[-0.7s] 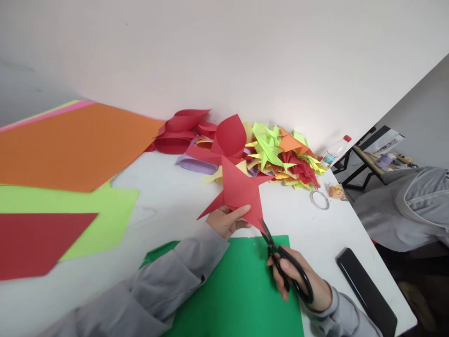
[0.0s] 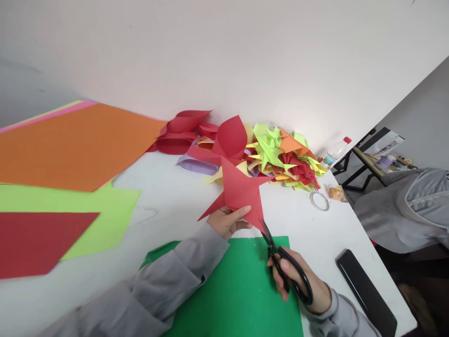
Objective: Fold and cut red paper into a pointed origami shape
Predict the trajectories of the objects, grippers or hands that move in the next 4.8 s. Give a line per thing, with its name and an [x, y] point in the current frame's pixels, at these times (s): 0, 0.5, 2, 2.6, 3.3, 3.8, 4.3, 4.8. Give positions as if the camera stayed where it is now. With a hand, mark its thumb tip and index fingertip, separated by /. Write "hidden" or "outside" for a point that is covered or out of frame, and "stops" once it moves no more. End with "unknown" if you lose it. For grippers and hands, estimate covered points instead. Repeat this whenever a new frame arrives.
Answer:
right hand: [279, 260]/[270, 267] [280, 259]/[270, 267] [276, 257]/[279, 269] [276, 259]/[281, 269] [274, 261]/[281, 269] [274, 263]/[281, 272] [273, 266]/[282, 273] [273, 267]/[284, 274]

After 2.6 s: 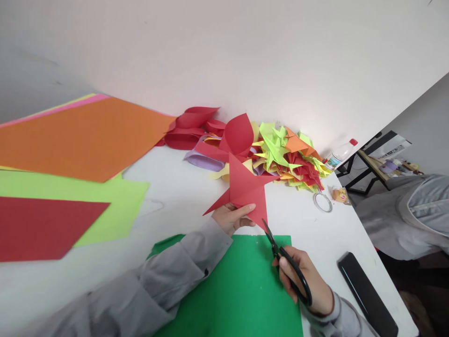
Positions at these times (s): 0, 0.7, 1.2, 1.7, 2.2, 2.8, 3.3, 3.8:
red pointed origami paper: [246, 190] [246, 190] [246, 190] [247, 190] [247, 191] [249, 192] [254, 196] hidden
left hand: [260, 207]/[255, 204] [260, 207]/[256, 205] [260, 206]/[255, 204] [259, 207]/[255, 205] [257, 204]/[254, 209] [259, 207]/[254, 213] [264, 211]/[258, 219] unknown
right hand: [279, 257]/[282, 267] [277, 259]/[282, 268] [276, 261]/[282, 271] [276, 264]/[283, 272] [276, 265]/[286, 273] [282, 257]/[282, 269] [283, 256]/[276, 269] [280, 254]/[273, 269]

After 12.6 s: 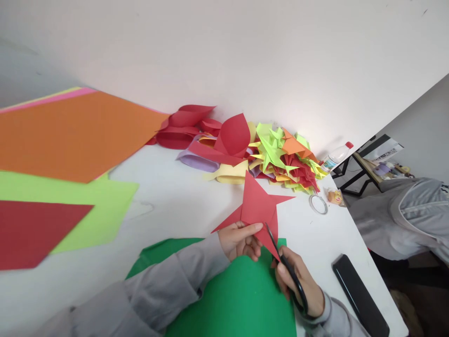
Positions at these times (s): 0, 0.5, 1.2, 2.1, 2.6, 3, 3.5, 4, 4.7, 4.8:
red pointed origami paper: [259, 208] [259, 209] [259, 208] [253, 203] [251, 200] [241, 195] [251, 208] [258, 221] [259, 231] [260, 230]
black-handled scissors: [287, 267] [285, 265] [285, 266] [284, 265] [282, 266] [307, 237] [312, 211] [313, 213] stops
left hand: [263, 225]/[261, 244] [264, 227]/[262, 246] [264, 226]/[262, 243] [261, 219]/[254, 242] [260, 217]/[253, 237] [253, 207]/[247, 223] [257, 222]/[250, 238] [257, 237]/[248, 254] [258, 238]/[257, 235] [258, 237]/[256, 225]
right hand: [277, 265]/[276, 271] [274, 261]/[276, 268] [273, 263]/[278, 269] [276, 262]/[276, 269] [273, 264]/[279, 271] [304, 229]/[301, 240] [312, 218]/[317, 213] [304, 228]/[308, 216] [273, 255]/[261, 247] [275, 253]/[263, 244]

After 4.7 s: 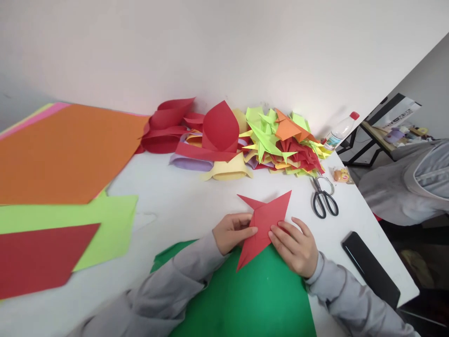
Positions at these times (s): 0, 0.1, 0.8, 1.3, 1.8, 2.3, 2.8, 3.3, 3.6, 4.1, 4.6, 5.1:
red pointed origami paper: [264, 223] [266, 222] [274, 205] [262, 229] [260, 230] [261, 234] stops
left hand: [262, 231]/[263, 226] [263, 229]/[261, 217] [257, 220]/[263, 219] [249, 246]/[247, 232] [250, 261]/[259, 256] [245, 266]/[258, 256] [245, 245]/[249, 235] [247, 233]/[248, 220] [247, 233]/[247, 221] [255, 264]/[265, 255] [253, 267]/[265, 253] [251, 266]/[265, 253]
right hand: [281, 244]/[268, 237] [283, 241]/[270, 235] [291, 233]/[311, 235] [266, 255]/[261, 229] [268, 247]/[259, 235] [270, 242]/[261, 241] [270, 247]/[262, 247] [269, 247]/[264, 249] [266, 251]/[265, 249] [268, 247]/[264, 247] [267, 248]/[264, 244] [270, 251]/[264, 244]

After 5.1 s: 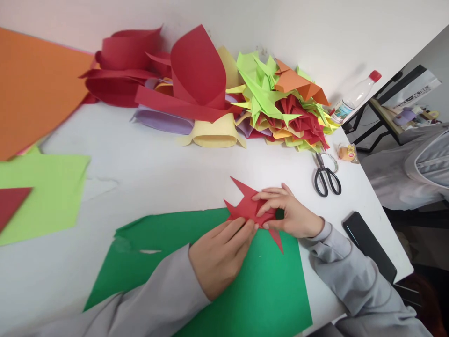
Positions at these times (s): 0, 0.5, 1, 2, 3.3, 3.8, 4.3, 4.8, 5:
left hand: [240, 244]/[257, 230] [240, 244]/[256, 229] [245, 244]/[259, 229] [247, 240]/[260, 227] [229, 227]/[244, 222] [238, 235]/[249, 227] [233, 234]/[245, 231] [233, 238]/[248, 228] [241, 243]/[253, 227]
right hand: [263, 228]/[257, 220] [267, 225]/[255, 221] [263, 225]/[257, 222] [262, 225]/[255, 219] [263, 235]/[254, 231] [258, 237]/[253, 230] [262, 237]/[257, 234] stops

